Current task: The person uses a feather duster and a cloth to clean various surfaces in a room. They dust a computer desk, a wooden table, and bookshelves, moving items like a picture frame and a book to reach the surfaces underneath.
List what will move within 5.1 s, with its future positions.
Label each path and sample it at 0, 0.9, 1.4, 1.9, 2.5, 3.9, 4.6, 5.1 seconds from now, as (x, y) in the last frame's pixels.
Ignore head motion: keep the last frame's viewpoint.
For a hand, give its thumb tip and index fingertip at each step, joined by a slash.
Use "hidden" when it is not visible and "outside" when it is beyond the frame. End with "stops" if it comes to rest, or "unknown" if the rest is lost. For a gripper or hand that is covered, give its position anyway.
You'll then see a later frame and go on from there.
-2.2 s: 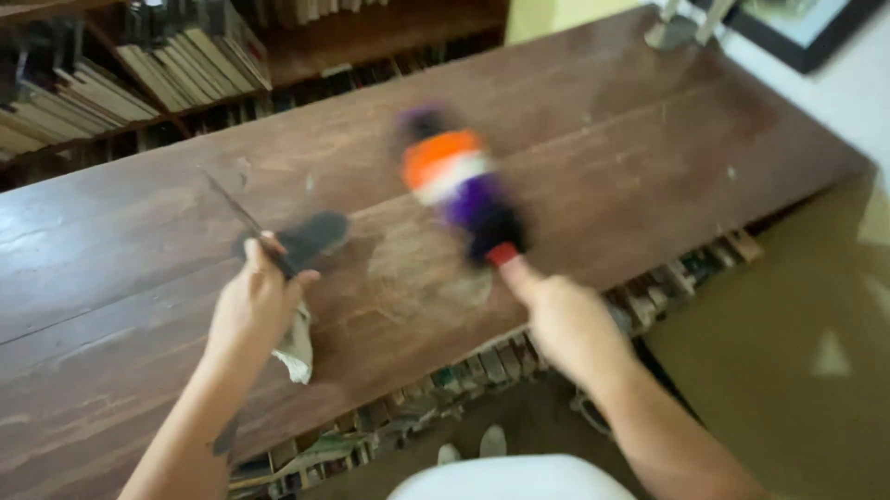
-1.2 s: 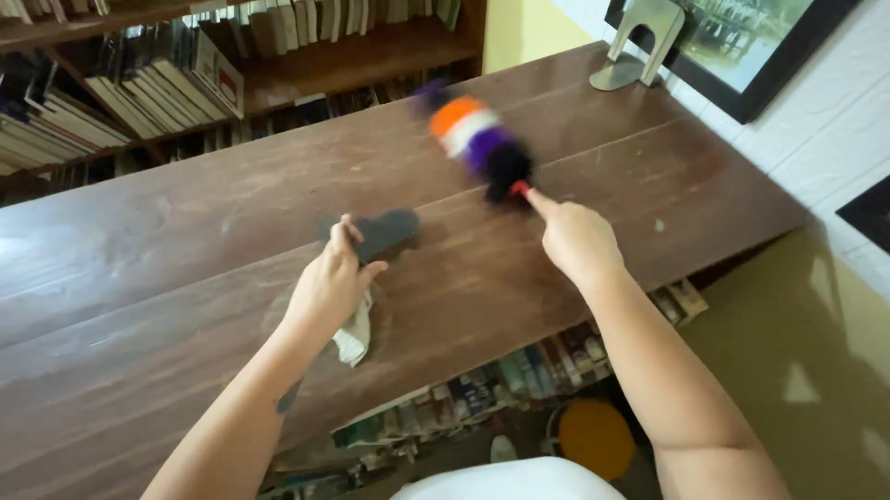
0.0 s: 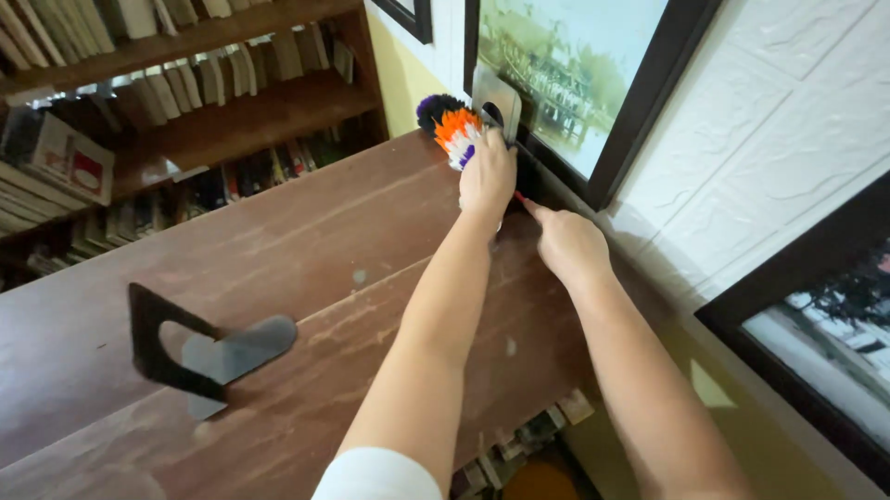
orange, white, purple and black feather duster: (459, 142) (515, 173) (457, 361) (434, 359) outside hidden hidden hidden
white cleaning cloth: hidden hidden (356, 419) (236, 467) outside hidden hidden hidden
dark gray metal bookend: (195, 354) (195, 354) (195, 354) (195, 354) outside hidden hidden hidden
light gray metal bookend: (496, 108) (393, 148) (357, 286) (259, 373) (95, 479) hidden hidden hidden
left hand: (513, 154)/(496, 142) (398, 173)/(381, 147) (377, 318)/(370, 307) (257, 372)/(100, 377) outside/(48, 492) unknown
right hand: (554, 231)/(527, 206) (584, 267)/(563, 238) outside/(547, 467) outside/(501, 452) outside outside unknown

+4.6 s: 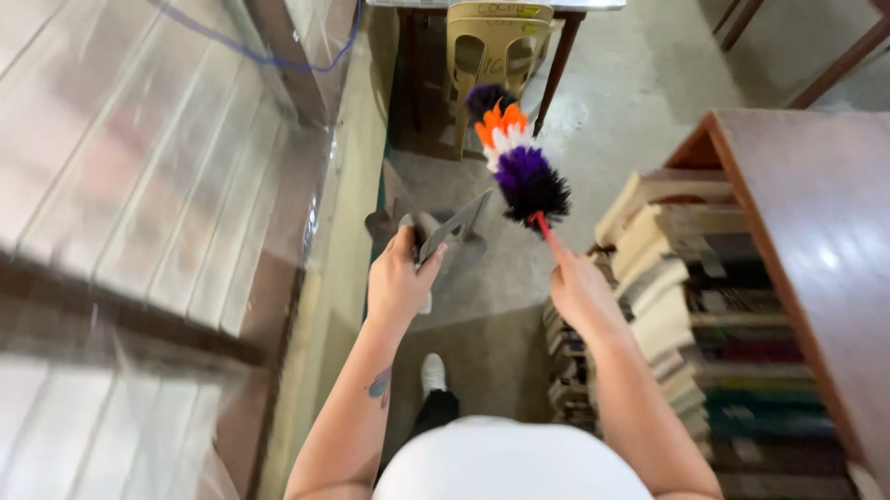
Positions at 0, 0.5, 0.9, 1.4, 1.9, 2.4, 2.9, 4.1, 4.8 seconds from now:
orange, white, purple and black feather duster: (517, 157) (596, 6) outside outside outside outside outside outside outside
white cleaning cloth: (424, 301) (502, 66) outside outside outside outside outside outside outside
dark gray metal bookend: (396, 215) (500, 4) outside outside outside outside outside hidden hidden
light gray metal bookend: (452, 233) (534, 27) outside outside outside outside outside hidden hidden
left hand: (446, 250)/(417, 248) (529, 32)/(509, 32) outside outside outside outside outside outside outside
right hand: (558, 276)/(546, 235) (594, 93)/(596, 72) (636, 14)/outside (705, 10)/outside outside outside outside outside outside

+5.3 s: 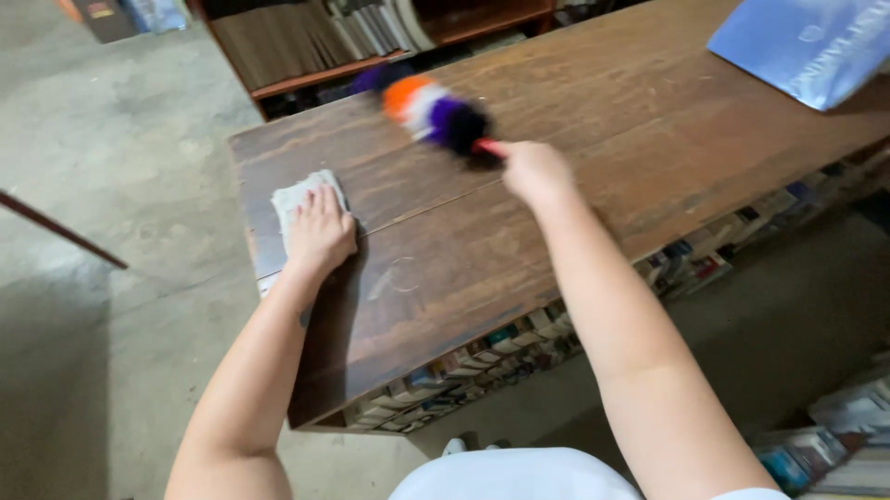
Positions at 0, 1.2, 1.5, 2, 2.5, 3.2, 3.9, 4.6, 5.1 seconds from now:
orange, white, purple and black feather duster: (431, 114) (772, 71) (673, 32) (875, 175) outside outside outside outside outside
white cleaning cloth: (303, 199) (629, 124) (621, 113) (721, 131) (872, 92) outside outside outside outside
left hand: (350, 218)/(327, 188) (656, 158)/(647, 126) (650, 144)/(637, 111) (734, 173)/(734, 135) (885, 133)/outside outside outside outside outside
right hand: (513, 168)/(489, 146) (806, 162)/(783, 137) (723, 87)/(703, 73) outside outside outside outside outside outside

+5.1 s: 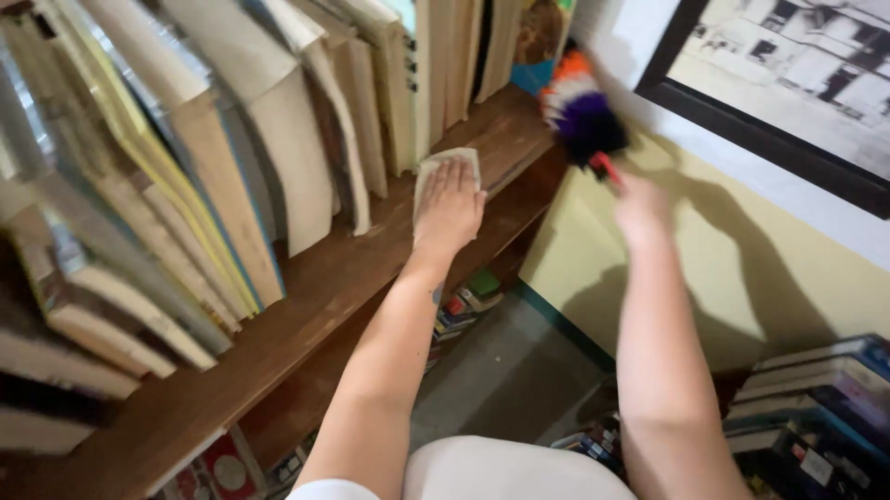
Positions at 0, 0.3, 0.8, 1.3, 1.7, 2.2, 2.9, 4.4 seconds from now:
orange, white, purple and black feather duster: (577, 106) (688, 220) (303, 432) outside hidden hidden hidden hidden
white cleaning cloth: (446, 169) (413, 226) outside outside outside hidden hidden outside
left hand: (481, 196)/(464, 163) (435, 249)/(430, 218) outside outside unknown
right hand: (627, 196)/(610, 181) (747, 333)/(733, 294) (460, 426)/(439, 410) outside outside unknown

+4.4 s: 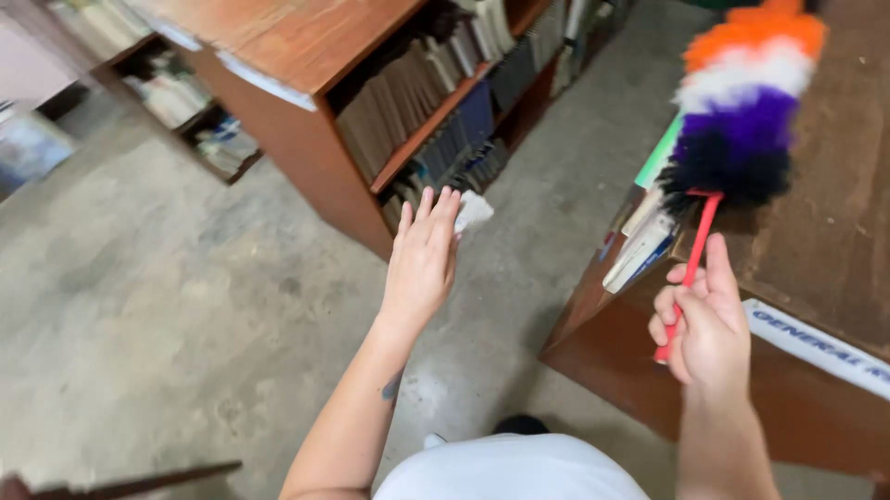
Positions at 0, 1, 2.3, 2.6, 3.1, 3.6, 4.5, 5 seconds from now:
orange, white, purple and black feather duster: (740, 94) outside outside outside outside outside outside outside
white cleaning cloth: (473, 211) outside outside outside outside outside outside outside
left hand: (458, 236)/(454, 196) outside outside outside outside outside outside outside
right hand: (682, 295)/(715, 234) outside outside outside outside outside outside outside

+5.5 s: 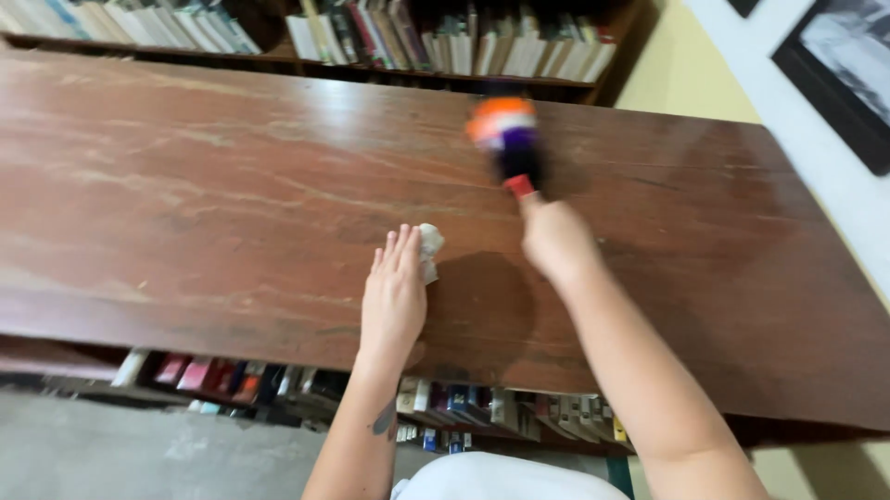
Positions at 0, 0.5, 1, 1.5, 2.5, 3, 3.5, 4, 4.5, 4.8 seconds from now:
orange, white, purple and black feather duster: (508, 136) (262, 297) (194, 223) outside outside (180, 141) outside outside outside outside
white cleaning cloth: (430, 249) (281, 345) (15, 366) outside outside outside outside outside outside outside
left hand: (418, 267)/(417, 228) (255, 354)/(231, 314) (15, 384)/outside outside outside outside outside outside outside outside
right hand: (531, 219)/(525, 202) (440, 322)/(394, 306) (299, 317)/(276, 286) outside (10, 141)/(7, 134) (164, 249)/(188, 240) outside outside outside outside

